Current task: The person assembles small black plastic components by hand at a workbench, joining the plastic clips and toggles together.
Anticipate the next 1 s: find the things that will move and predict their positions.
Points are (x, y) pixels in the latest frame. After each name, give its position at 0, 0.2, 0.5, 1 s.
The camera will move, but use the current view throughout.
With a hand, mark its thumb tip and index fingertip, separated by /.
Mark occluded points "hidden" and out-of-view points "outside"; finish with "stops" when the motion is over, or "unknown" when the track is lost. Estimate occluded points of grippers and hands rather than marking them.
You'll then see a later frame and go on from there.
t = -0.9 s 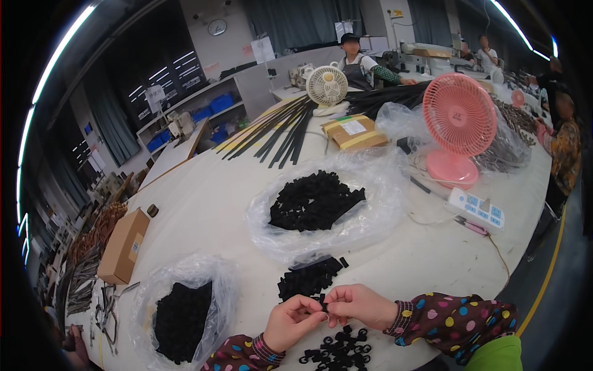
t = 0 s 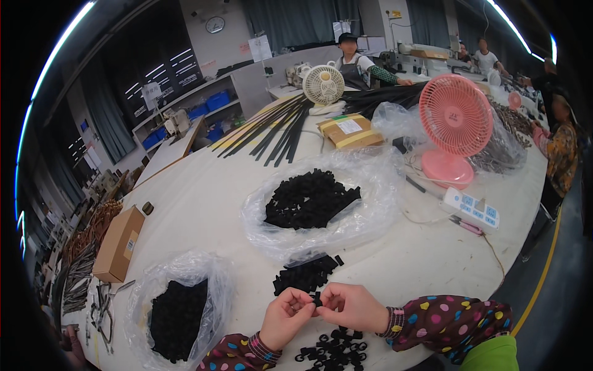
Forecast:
left hand: (312, 305)/(308, 301) (310, 309)/(306, 304) (311, 310)/(310, 304) (320, 307)/(324, 303)

